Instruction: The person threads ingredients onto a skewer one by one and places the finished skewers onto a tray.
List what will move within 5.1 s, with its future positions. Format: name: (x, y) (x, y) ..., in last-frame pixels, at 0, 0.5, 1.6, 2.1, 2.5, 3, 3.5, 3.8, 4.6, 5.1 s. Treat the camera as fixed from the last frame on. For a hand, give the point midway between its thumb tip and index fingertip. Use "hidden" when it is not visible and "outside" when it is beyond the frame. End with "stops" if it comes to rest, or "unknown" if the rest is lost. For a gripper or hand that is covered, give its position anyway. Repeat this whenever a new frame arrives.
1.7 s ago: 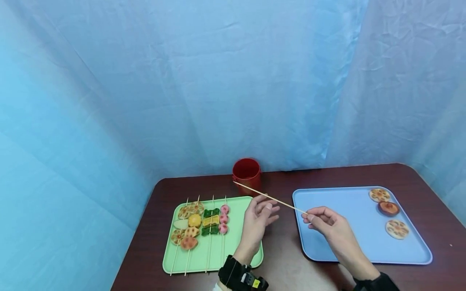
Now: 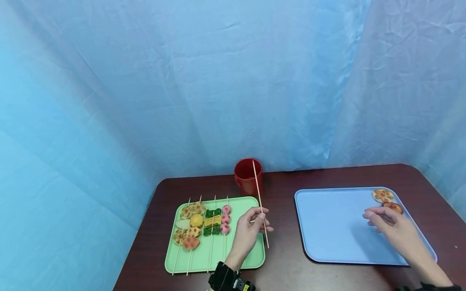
wooden skewer: (261, 204) (261, 200) (259, 204) (260, 204) (261, 205) (269, 207) (275, 212) (281, 217) (290, 219) (293, 218)
lotus root slice: (400, 230) (400, 230) (400, 230) (398, 233) (389, 225) (359, 211) (333, 203) (327, 196) (315, 195) (303, 206)
left hand: (268, 212) (263, 213) (258, 215) (258, 215) (259, 215) (266, 218) (271, 223) (275, 229) (278, 234) (286, 231)
right hand: (366, 211) (398, 215) (400, 231) (403, 234) (390, 223) (361, 210) (338, 198) (331, 192) (320, 192) (307, 200)

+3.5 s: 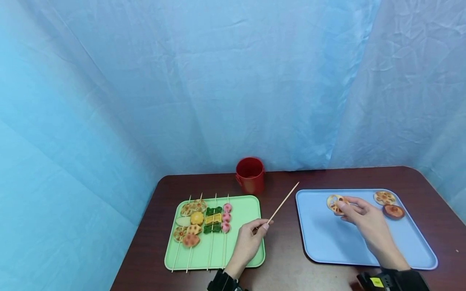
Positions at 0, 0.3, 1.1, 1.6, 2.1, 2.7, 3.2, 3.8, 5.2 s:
wooden skewer: (276, 212) (283, 217) (291, 219) (295, 218) (296, 213) (290, 212) (287, 212) stops
lotus root slice: (336, 204) (330, 197) (318, 196) (305, 206) (293, 217) (287, 217) (284, 216) stops
brown mushroom cap: (393, 211) (393, 211) (393, 211) (393, 211) (393, 211) (393, 211) (392, 210) (392, 208) (368, 203)
left hand: (271, 222) (276, 229) (279, 233) (287, 231) (291, 226) (285, 226) (281, 226) stops
right hand: (340, 199) (333, 193) (322, 192) (308, 201) (296, 212) (330, 201) (382, 197) (391, 208) (361, 196)

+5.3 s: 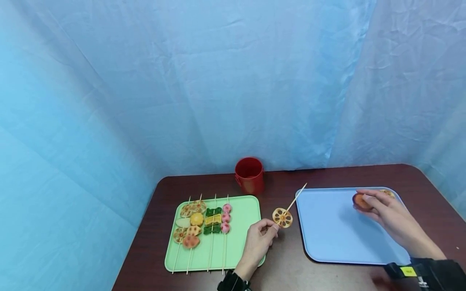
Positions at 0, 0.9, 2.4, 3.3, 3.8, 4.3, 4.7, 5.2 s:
wooden skewer: (285, 213) (295, 218) (297, 220) (295, 219) (291, 218) stops
lotus root slice: (282, 217) (290, 225) (293, 225) (290, 223) (287, 224) stops
brown mushroom cap: (363, 201) (329, 196) (312, 203) (302, 211) (297, 210) stops
left hand: (280, 227) (286, 234) (289, 234) (288, 233) (284, 232) stops
right hand: (358, 194) (332, 188) (313, 197) (321, 193) (359, 187) (376, 190) (378, 194) (378, 196)

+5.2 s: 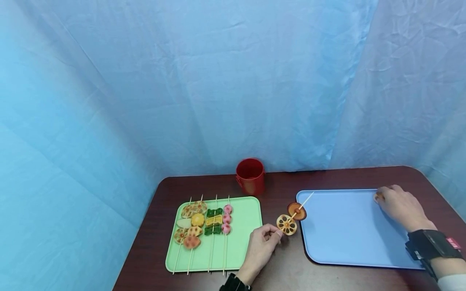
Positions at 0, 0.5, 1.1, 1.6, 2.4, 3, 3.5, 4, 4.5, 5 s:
lotus root slice: (381, 196) (380, 198) (376, 195) (356, 196) (331, 191) (323, 194) (322, 194) (313, 201) (316, 201) (310, 205)
right hand: (379, 197) (380, 201) (369, 193) (351, 188) (330, 185) (323, 186) (323, 187) (315, 194) (316, 194) (310, 201)

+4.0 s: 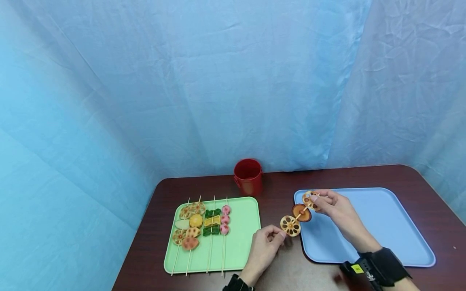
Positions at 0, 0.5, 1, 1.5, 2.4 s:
wooden skewer: (295, 220) (294, 220) (293, 221) (287, 220) (243, 231)
lotus root slice: (290, 226) (288, 227) (286, 229) (280, 229) (243, 234)
brown mushroom cap: (301, 213) (303, 211) (297, 216) (291, 216) (245, 218)
lotus root slice: (311, 200) (314, 200) (307, 204) (300, 204) (248, 204)
left hand: (287, 235) (283, 234) (281, 236) (276, 237) (244, 244)
right hand: (313, 193) (313, 194) (308, 201) (303, 196) (317, 192)

